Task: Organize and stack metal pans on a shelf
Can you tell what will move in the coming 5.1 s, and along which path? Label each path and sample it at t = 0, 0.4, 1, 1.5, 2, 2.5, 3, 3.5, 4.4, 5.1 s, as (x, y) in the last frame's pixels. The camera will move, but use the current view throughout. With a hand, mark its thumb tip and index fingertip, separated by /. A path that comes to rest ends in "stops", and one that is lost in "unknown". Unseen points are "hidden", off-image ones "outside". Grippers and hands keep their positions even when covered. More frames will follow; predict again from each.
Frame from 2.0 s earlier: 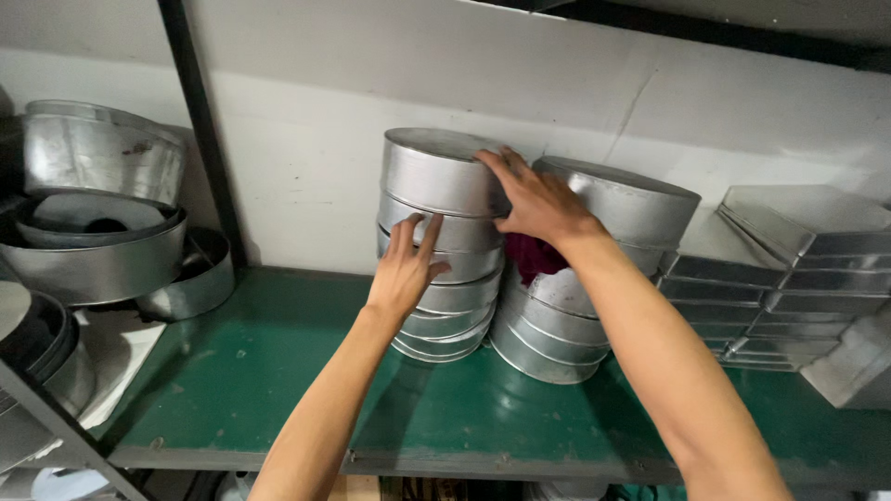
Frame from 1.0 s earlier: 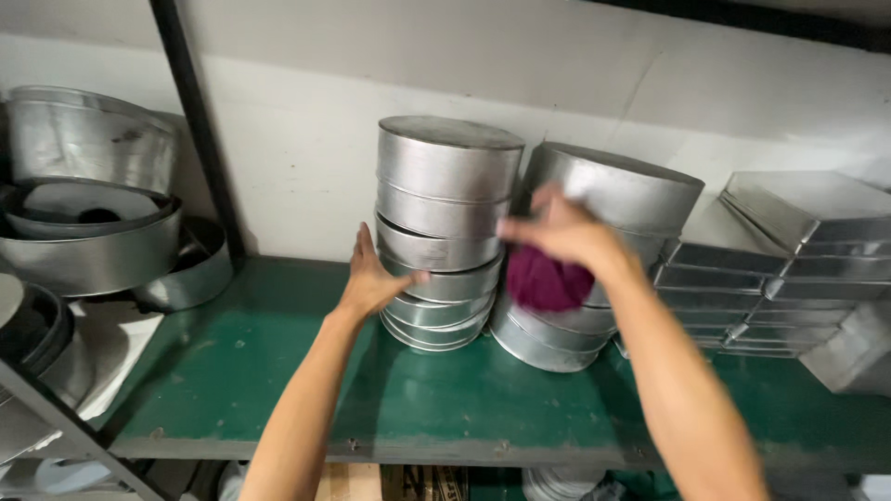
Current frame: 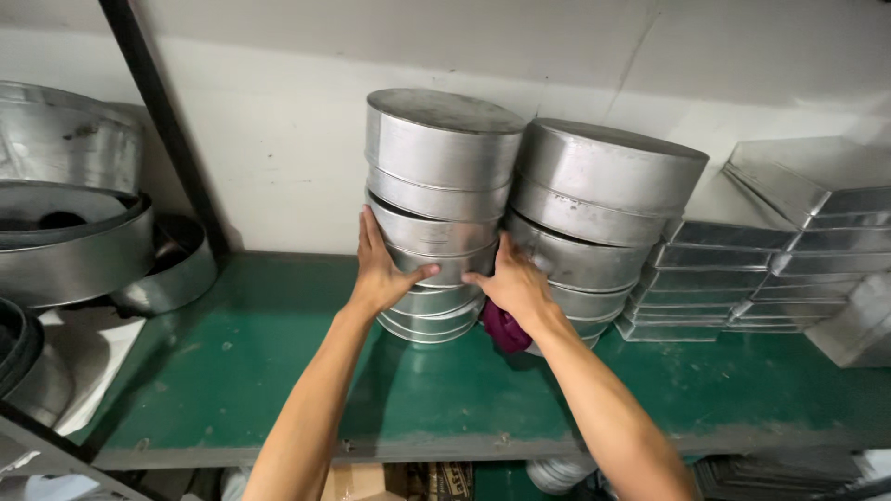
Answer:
maroon cloth: (504, 328) (500, 250) (517, 240) (537, 215) (525, 226) (522, 244) (576, 197) (707, 211) (685, 280) outside
deep round aluminium pan: (443, 138) (435, 140) (438, 138) (456, 105) (455, 123) (453, 127) (482, 65) (621, 112) (627, 131) (627, 131)
wide round aluminium pan: (434, 198) (421, 196) (427, 196) (448, 184) (440, 187) stops
left hand: (443, 272)/(363, 204) (423, 312)/(359, 246) (424, 266)/(372, 205) (419, 225)/(455, 170) (419, 231)/(433, 184) (416, 235)/(411, 196) (416, 194)/(403, 164) (602, 187)/(593, 112) (615, 233)/(598, 142) outside
right hand: (463, 275)/(503, 235) (460, 235)/(459, 122) (480, 200)/(482, 120) (494, 171)/(512, 84) (492, 185)/(480, 109) (488, 196)/(483, 124) (539, 146)/(564, 55) (665, 156)/(674, 66) (653, 205)/(719, 145) outside

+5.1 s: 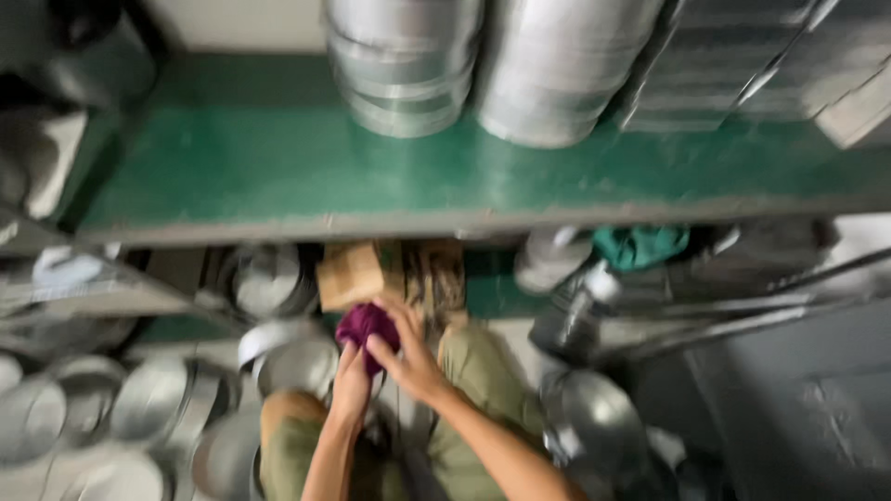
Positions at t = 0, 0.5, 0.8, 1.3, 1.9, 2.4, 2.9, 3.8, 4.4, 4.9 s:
maroon cloth: (366, 330) (484, 221) (510, 107) (205, 162) (228, 174) stops
pair of stacked shiny round pans: (404, 49) (404, 49) (404, 49) (404, 49) (404, 49) (402, 39) (400, 30) (395, 19) (389, 14) (394, 24)
left hand: (366, 340)/(375, 327) (342, 212)/(341, 203) (371, 93)/(355, 65) (204, 172)/(182, 126) (355, 111)/(319, 68) (390, 124)/(325, 35) (395, 108)/(322, 41) outside outside outside
right hand: (373, 338)/(375, 301) (481, 170)/(475, 161) (531, 62)/(518, 62) (398, 189)/(389, 175) (466, 86)/(496, 75) (458, 75)/(473, 79) (456, 74)/(476, 72) outside outside outside

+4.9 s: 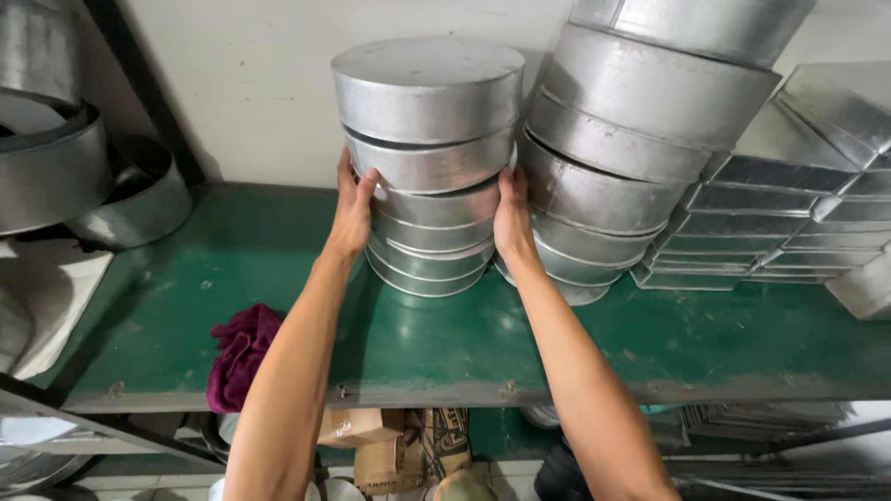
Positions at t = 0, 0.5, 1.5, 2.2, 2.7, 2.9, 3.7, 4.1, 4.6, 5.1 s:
wide round aluminium pan: (429, 89) (427, 89) (456, 96) (435, 86) (431, 88) (434, 90) (434, 82) (432, 84) (397, 98) (390, 96)
round aluminium pan with marking: (430, 164) (426, 164) (445, 177) (432, 160) (431, 168) (435, 171) (434, 153) (432, 159) (417, 169) (415, 161)
left hand: (373, 164)/(345, 147) (371, 150)/(340, 128) (394, 161)/(357, 124) (379, 148)/(357, 130) (369, 154)/(358, 136) (361, 166)/(358, 150) (405, 219)/(355, 189) (423, 269)/(356, 186) (438, 260)/(362, 193) (343, 167)/(330, 160)
right hand: (504, 159)/(513, 158) (502, 173)/(505, 168) (517, 191)/(516, 200) (505, 184)/(509, 193) (497, 196)/(506, 197) (462, 234)/(511, 201) (472, 212)/(514, 192) (443, 235)/(517, 183) (446, 241)/(510, 187) (490, 198)/(509, 191)

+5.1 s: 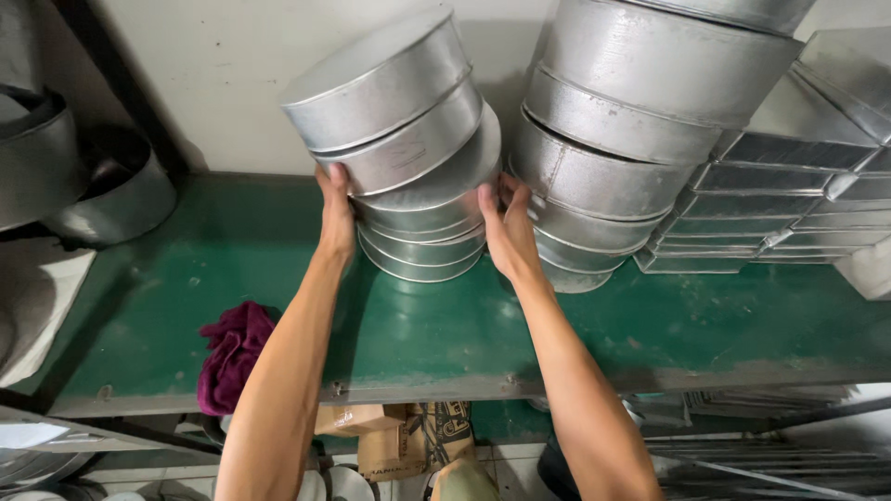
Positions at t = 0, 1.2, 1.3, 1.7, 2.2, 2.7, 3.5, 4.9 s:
wide round aluminium pan: (376, 79) (398, 65) (407, 65) (388, 84) (376, 93) (208, 94) (136, 133) (136, 133)
round aluminium pan with marking: (405, 149) (416, 146) (422, 148) (409, 165) (406, 183) (266, 206) (174, 233) (174, 233)
pair of stacked shiny round pans: (432, 203) (434, 200) (437, 199) (431, 211) (422, 226) (301, 276) (247, 309) (247, 309)
pair of stacked dull round pans: (422, 259) (422, 259) (422, 259) (422, 259) (422, 259) (422, 259) (422, 259) (409, 212)
left hand: (330, 157)/(318, 149) (361, 141)/(318, 119) (369, 147)/(320, 123) (321, 170)/(313, 155) (275, 142)/(339, 126) (104, 185)/(101, 163) (153, 290)/(86, 283) (414, 283)/(325, 206)
right hand: (486, 185)/(506, 178) (485, 188)/(511, 165) (492, 191)/(514, 170) (485, 192)/(510, 192) (481, 174)/(497, 173) (350, 204)/(371, 183) (432, 234)/(451, 226) (482, 200)/(501, 205)

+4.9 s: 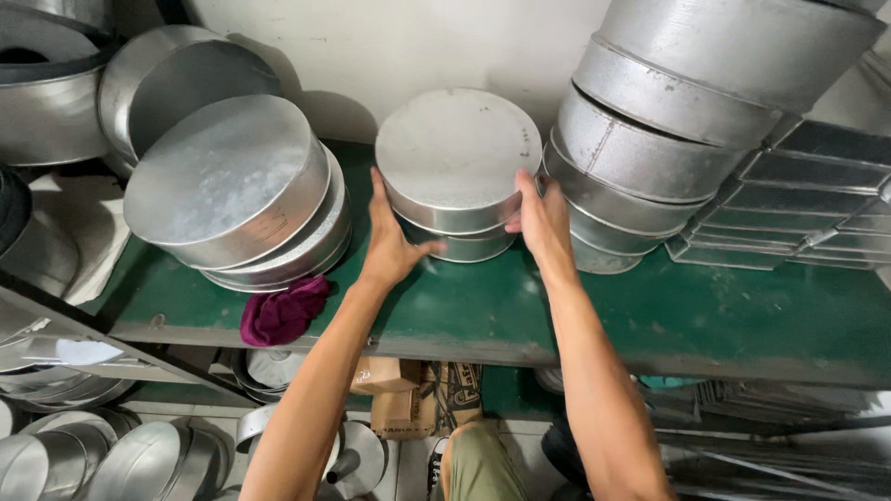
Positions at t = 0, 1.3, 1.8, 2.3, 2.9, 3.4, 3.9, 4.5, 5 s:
pair of stacked dull round pans: (458, 170) (469, 181) (475, 181) (470, 177) (466, 176) (472, 156) (460, 155) (467, 160) (446, 204)
left hand: (446, 248)/(367, 165) (432, 180)/(396, 180) (429, 184)/(396, 184) (422, 184)/(391, 176) (419, 180)/(389, 177) (423, 162)/(395, 165) (407, 154)/(386, 157) (438, 175)/(401, 176) (394, 254)/(399, 231)
right hand: (522, 170)/(538, 179) (515, 188)/(530, 202) (516, 187)/(528, 201) (508, 189)/(524, 196) (504, 187)/(521, 194) (479, 206)/(534, 179) (472, 219)/(521, 177) (491, 218)/(536, 190) (446, 208)/(451, 195)

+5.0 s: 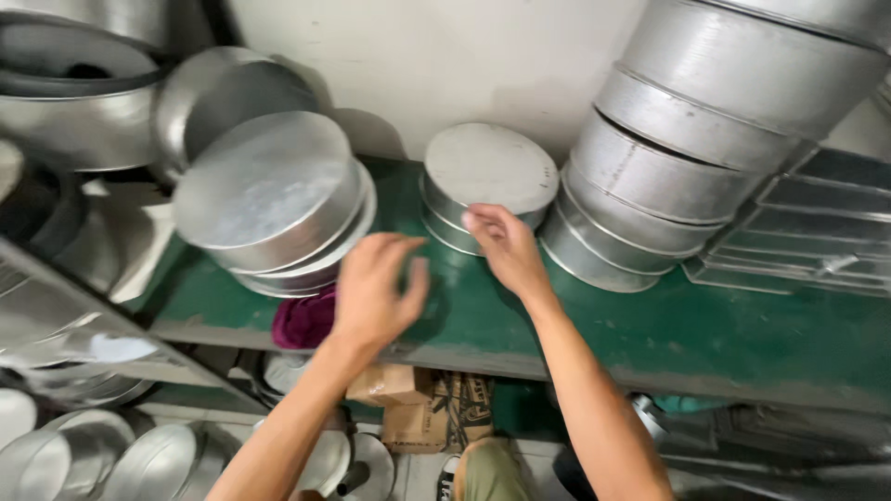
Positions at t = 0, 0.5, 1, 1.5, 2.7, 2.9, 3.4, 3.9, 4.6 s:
round aluminium pan with marking: (266, 188) (261, 183) (449, 123) (500, 148) (493, 145) (494, 145) (488, 145) (489, 147) (500, 146)
left hand: (417, 265)/(423, 243) (212, 216)/(197, 215) (400, 160)/(363, 132) (455, 151)/(425, 145) (450, 155)/(421, 142) (452, 157)/(418, 143) (341, 230)/(332, 193) (435, 213)/(414, 179) (470, 177)/(431, 150)
right hand: (467, 222)/(472, 210) (330, 169)/(361, 182) (534, 153)/(544, 142) (530, 186)/(551, 169) (521, 199)/(527, 172) (522, 199)/(526, 174) (455, 228)/(458, 192) (504, 211)/(494, 171) (519, 209)/(513, 171)

